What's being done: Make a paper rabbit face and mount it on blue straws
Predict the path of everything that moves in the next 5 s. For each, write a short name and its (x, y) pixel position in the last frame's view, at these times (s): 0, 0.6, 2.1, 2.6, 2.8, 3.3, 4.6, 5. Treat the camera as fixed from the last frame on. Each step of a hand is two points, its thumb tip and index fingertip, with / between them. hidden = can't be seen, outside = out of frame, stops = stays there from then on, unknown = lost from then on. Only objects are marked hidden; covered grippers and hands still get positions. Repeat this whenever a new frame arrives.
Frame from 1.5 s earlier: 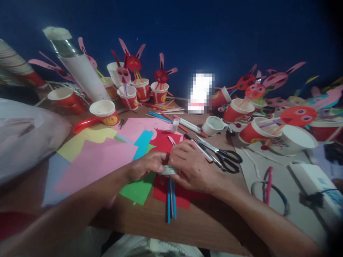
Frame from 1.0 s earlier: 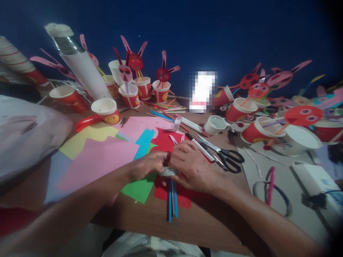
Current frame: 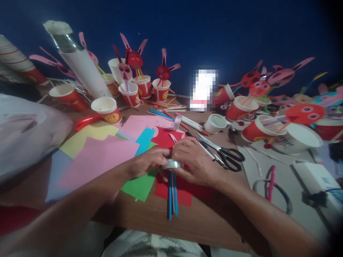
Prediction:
clear tape roll: (172, 164) (176, 166) (171, 163) (168, 158) (168, 158) (169, 159) (170, 170) (174, 162)
left hand: (169, 165)/(178, 165) (171, 157)/(178, 156) (162, 148)/(165, 149) (160, 142)/(161, 144) (159, 144)/(161, 144) (159, 143)/(163, 144) (164, 145)/(169, 136) (178, 158)/(179, 146)
right hand: (171, 167)/(174, 166) (172, 168)/(180, 168) (173, 159)/(172, 165) (171, 160)/(172, 150) (163, 170)/(171, 160) (165, 162)/(173, 170) (172, 152)/(171, 158) (180, 144)/(176, 148)

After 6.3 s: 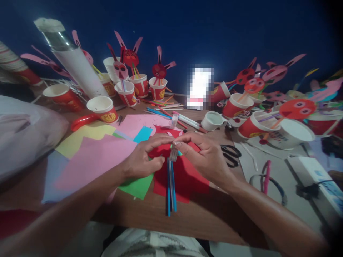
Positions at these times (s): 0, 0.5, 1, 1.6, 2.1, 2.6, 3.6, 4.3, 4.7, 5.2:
clear tape roll: (173, 155) (168, 160) (165, 163) (162, 142) (158, 141) (157, 142) (150, 139) (149, 146) (150, 148) (151, 150)
black-handled scissors: (226, 153) (226, 153) (226, 153) (226, 153) (226, 153) (216, 145) (218, 146) (232, 147) (188, 151) (180, 149)
left hand: (164, 158)/(178, 145) (165, 157)/(169, 160) (166, 152)/(167, 152) (161, 142)/(161, 147) (152, 133)/(155, 138) (151, 131)/(153, 135) (149, 124)/(149, 130) (152, 125)/(152, 129) (155, 127)/(155, 130) (156, 130)/(157, 133)
right hand: (177, 144)/(173, 148) (172, 150)/(168, 151) (173, 151)/(168, 137) (196, 127)/(192, 122) (208, 137)/(208, 141) (222, 152)/(223, 148) (228, 154)/(221, 147) (232, 158)/(226, 141) (208, 163)/(197, 150) (203, 160)/(192, 149)

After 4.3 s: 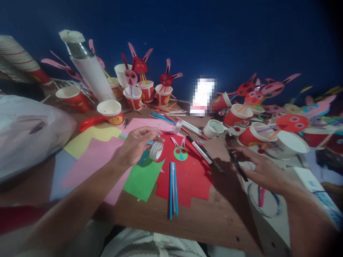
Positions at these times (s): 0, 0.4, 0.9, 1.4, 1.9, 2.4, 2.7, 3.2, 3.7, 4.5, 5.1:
clear tape roll: (156, 151) (158, 152) (158, 154) (159, 158) (158, 160) (158, 160) (158, 161) (148, 146) (137, 136) (140, 135) (141, 133)
black-handled scissors: (234, 156) (198, 159) (194, 157) (186, 161) (184, 163) (185, 164) (185, 164) (202, 161) (224, 156) (222, 159) (227, 159)
left hand: (161, 132)/(160, 135) (163, 133)/(162, 136) (164, 136)/(163, 138) (166, 140)/(165, 146) (167, 141)/(166, 148) (168, 141)/(167, 148) (168, 141)/(168, 147) (155, 127)/(154, 131) (144, 120)/(143, 120) (152, 129)/(154, 125) (174, 148)/(175, 141)
right hand: (232, 165)/(227, 149) (210, 169)/(200, 156) (206, 166)/(196, 155) (199, 168)/(188, 158) (197, 170)/(187, 164) (198, 170)/(187, 165) (200, 170)/(188, 165) (215, 169)/(204, 159) (236, 165)/(231, 157) (225, 155)/(221, 152) (185, 146)/(183, 145)

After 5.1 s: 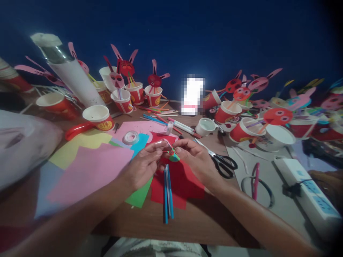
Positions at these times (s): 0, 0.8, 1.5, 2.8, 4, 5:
green paper rabbit face: (174, 155) (174, 155) (175, 155) (176, 153) (176, 143) (172, 165)
piece of clear tape: (165, 145) (169, 149) (183, 145) (186, 136) hidden (183, 167)
left hand: (164, 151)/(165, 144) (168, 157)/(172, 149) (166, 156)/(170, 158) (177, 159)/(177, 157) (175, 151)/(175, 148) (168, 165)/(174, 166)
right hand: (175, 149)/(173, 147) (174, 149)/(178, 152) (184, 143)/(189, 145) (192, 137)/(192, 131) (181, 146)/(187, 134) (187, 178)/(190, 173)

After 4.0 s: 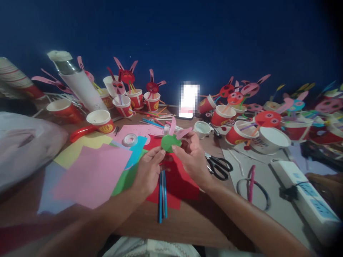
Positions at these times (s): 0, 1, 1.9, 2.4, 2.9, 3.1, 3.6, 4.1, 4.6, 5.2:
green paper rabbit face: (170, 143) (163, 162) (162, 163) (161, 160) (158, 159) (158, 160) (148, 140) (142, 135) stops
bunch of blue straws: (162, 196) (162, 196) (162, 196) (162, 196) (162, 196) (162, 196) (162, 196) (161, 192) (162, 172) (161, 175)
piece of clear tape: hidden (173, 164) (170, 161) (173, 159) (181, 156) (184, 143) hidden hidden hidden hidden
left hand: (168, 151)/(168, 148) (160, 163)/(165, 164) (160, 162)/(163, 164) (157, 164)/(163, 163) (157, 160)/(158, 160) (153, 160)/(158, 160) (148, 144)/(145, 144) (144, 138)/(140, 138) stops
right hand: (173, 146)/(179, 135) (177, 175)/(176, 168) (183, 152)/(176, 157) (184, 157)/(179, 160) (189, 156)/(184, 155) (191, 144)/(188, 141) (170, 151)/(173, 137) (164, 176)/(163, 159) (166, 170)/(163, 160) (164, 173)/(162, 164)

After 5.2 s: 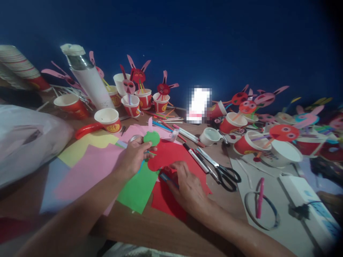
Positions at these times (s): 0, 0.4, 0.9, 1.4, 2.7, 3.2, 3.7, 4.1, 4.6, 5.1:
green paper rabbit face: (152, 138) (153, 139) (164, 148) (166, 149) (165, 150) (165, 149) (163, 147) (163, 144) (170, 140) (168, 142)
bunch of blue straws: (169, 182) (171, 177) (175, 175) (173, 176) (170, 175) (168, 176) (160, 172) (161, 171) (165, 162) (161, 165)
left hand: (155, 143)/(152, 141) (156, 144)/(154, 142) (167, 152)/(165, 151) (169, 155)/(167, 154) (172, 156)/(168, 150) (171, 155)/(165, 151) (167, 151)/(163, 148) (167, 148)/(163, 145) (173, 143)/(170, 141) (171, 147)/(168, 144)
right hand: (170, 179)/(169, 170) (171, 175)/(171, 169) (171, 162)/(177, 152) (171, 162)/(177, 152) (168, 161)/(175, 152) (168, 162)/(175, 152) (185, 148)/(183, 147) (184, 151)/(180, 150) (183, 147)/(179, 145) (180, 149)/(178, 153)

